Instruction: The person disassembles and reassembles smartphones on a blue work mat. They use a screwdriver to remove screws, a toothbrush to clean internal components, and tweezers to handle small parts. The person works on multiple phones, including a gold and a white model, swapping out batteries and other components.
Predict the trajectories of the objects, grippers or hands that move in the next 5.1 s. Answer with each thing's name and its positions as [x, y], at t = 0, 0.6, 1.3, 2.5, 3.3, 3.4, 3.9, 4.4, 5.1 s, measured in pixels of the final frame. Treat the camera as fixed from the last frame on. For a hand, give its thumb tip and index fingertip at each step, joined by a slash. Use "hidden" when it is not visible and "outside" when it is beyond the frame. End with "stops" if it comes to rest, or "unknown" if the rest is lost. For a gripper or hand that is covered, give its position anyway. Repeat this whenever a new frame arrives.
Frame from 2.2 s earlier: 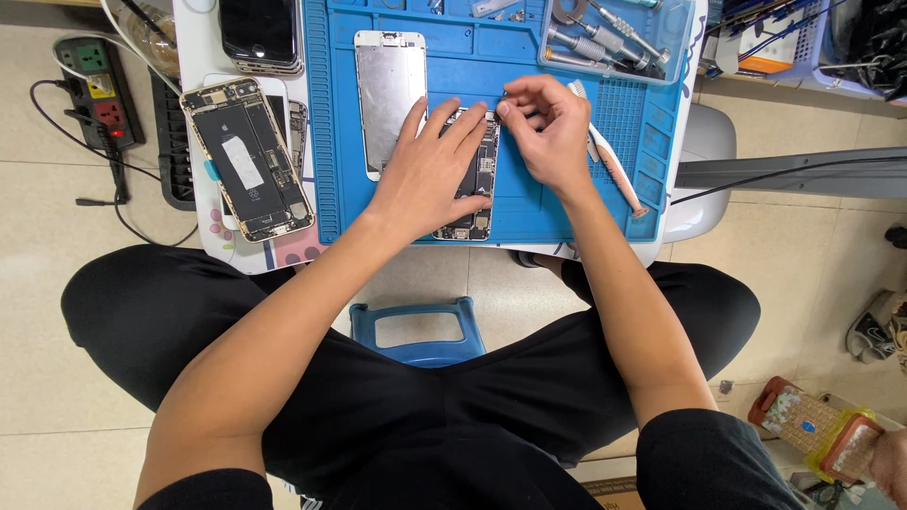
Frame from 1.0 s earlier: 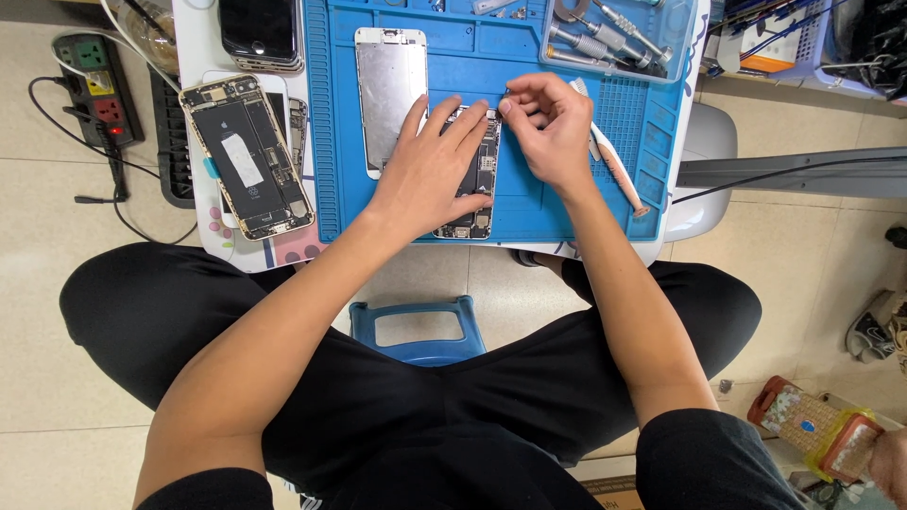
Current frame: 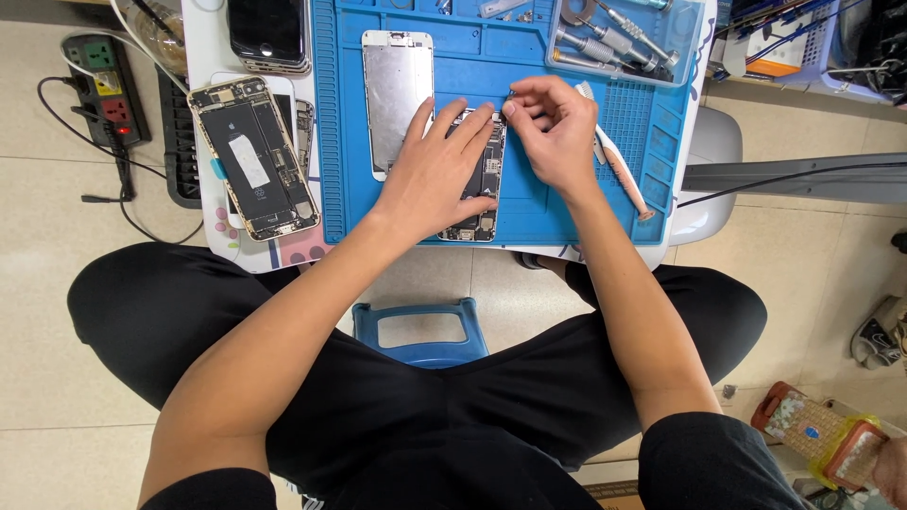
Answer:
small metal blade: [509, 98] [507, 99] [506, 100] [508, 96] [506, 96] [504, 97] [505, 96] [505, 97] [534, 126]
right hand: [507, 103]/[511, 91] [505, 103]/[509, 91] [504, 103]/[510, 90] [508, 97]/[512, 86] [505, 99]/[510, 88] [503, 101]/[507, 89] [504, 100]/[508, 90] [504, 103]/[508, 91] [528, 87]/[535, 76]

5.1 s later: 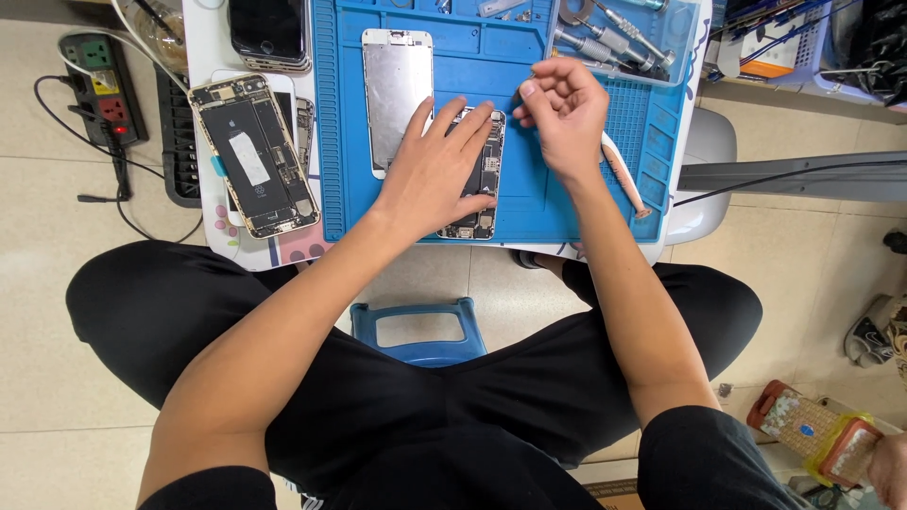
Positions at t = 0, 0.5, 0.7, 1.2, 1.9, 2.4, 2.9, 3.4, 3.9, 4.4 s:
white and pink toothbrush: [612, 153] [612, 153] [611, 145] [539, 169] [542, 167] [550, 160] [559, 159] [592, 150] [552, 157] [552, 157]
black phone battery: [472, 181] [472, 181] [472, 181] [472, 181] [472, 181] [472, 181] [472, 181] [472, 181] [472, 181] [453, 198]
small metal blade: [532, 122] [551, 142] stops
left hand: [498, 203]/[488, 119] [494, 202]/[488, 124] [492, 196]/[488, 126] [495, 198]/[484, 122] [496, 190]/[481, 115] [485, 175]/[483, 115] [486, 178]/[482, 113] [487, 175]/[463, 122] [476, 152]/[466, 125] [468, 173]/[471, 125]
right hand: [526, 84]/[533, 74] [592, 122]/[593, 118] [608, 147]/[617, 143] [533, 168]/[532, 164] [538, 166]/[534, 164] [545, 160]/[541, 158] [551, 161]/[547, 155] [581, 147]/[586, 141] [487, 196]/[487, 178] [482, 195]/[485, 204]

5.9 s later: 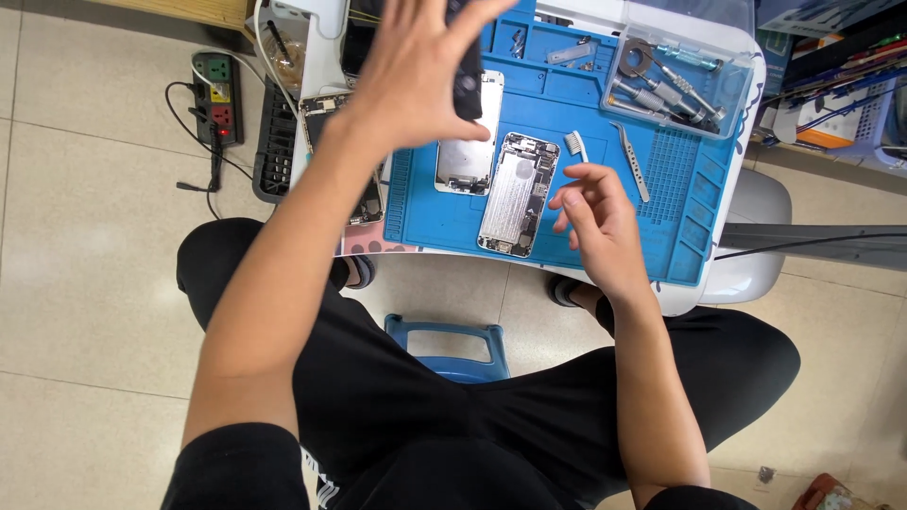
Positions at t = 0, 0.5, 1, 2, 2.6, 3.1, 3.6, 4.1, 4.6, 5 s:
white and pink toothbrush: [584, 160] [584, 160] [584, 160] [584, 160] [618, 175] [636, 89] stops
black phone battery: [468, 68] [401, 8] [397, 18] [392, 24] stops
small metal blade: [600, 174] [600, 174] [600, 174] hidden hidden [581, 179] [580, 170] [578, 160] [577, 151] [574, 148]
left hand: [491, 137]/outside [409, 97]/outside [397, 97]/outside [542, 247]/[552, 180] stops
right hand: [569, 190]/[564, 174] [548, 203]/[560, 205] [551, 199]/[566, 195] [604, 180]/[616, 170] [598, 181]/[610, 173] [593, 178]/[594, 151] [590, 164]/[596, 136] [570, 165]/[585, 140] [574, 158]/[580, 138] [576, 141]/[576, 140]

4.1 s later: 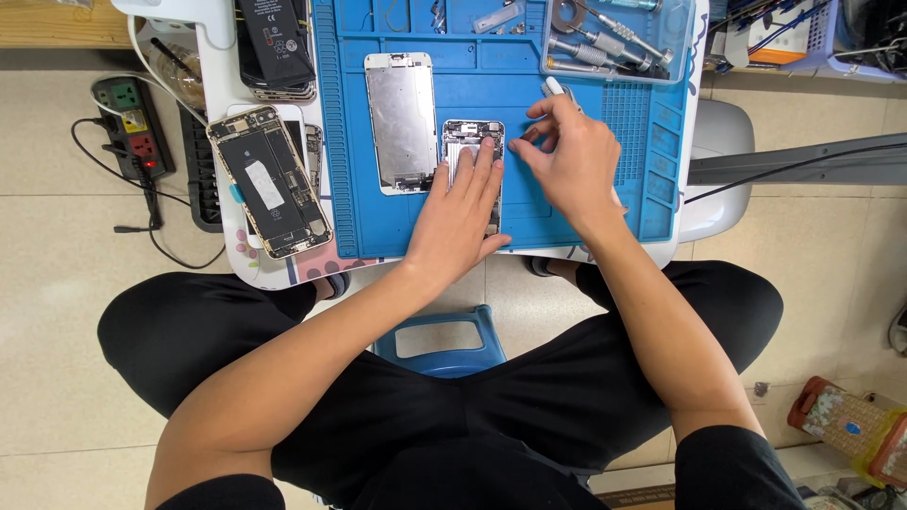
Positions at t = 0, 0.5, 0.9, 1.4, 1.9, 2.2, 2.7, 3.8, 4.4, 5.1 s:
small metal blade: [528, 138] [525, 128] [520, 125] [514, 119] [507, 112] [504, 109] stops
right hand: [520, 144]/[530, 116] [523, 136]/[525, 114] [522, 118]/[521, 117] [518, 116]/[522, 104] [504, 118]/[504, 99] [504, 117]/[502, 100] [502, 112]/[502, 96] stops

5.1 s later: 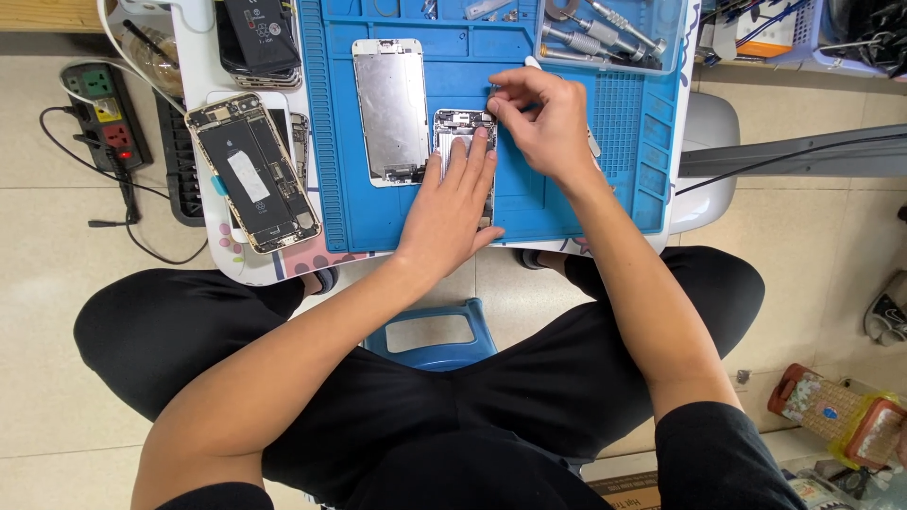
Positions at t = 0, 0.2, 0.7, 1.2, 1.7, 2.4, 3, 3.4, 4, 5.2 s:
small metal blade: [493, 92] [492, 95] [493, 92] [494, 92] [495, 92] [494, 95] [492, 95] [494, 92] [521, 80] hidden
left hand: [504, 230]/[495, 149] [504, 230]/[494, 149] [505, 230]/[495, 149] [504, 230]/[495, 149] [504, 230]/[494, 149] [504, 230]/[495, 149] [504, 230]/[495, 149] [504, 230]/[495, 149] [501, 232]/[490, 153] [484, 194]/[474, 119]
right hand: [491, 99]/[488, 83] [489, 104]/[487, 88] [490, 98]/[489, 83] [492, 99]/[491, 87] [492, 99]/[493, 86] [493, 101]/[491, 86] [491, 104]/[488, 89] [493, 99]/[489, 87] [522, 84]/[524, 72] [542, 144]/[551, 141]

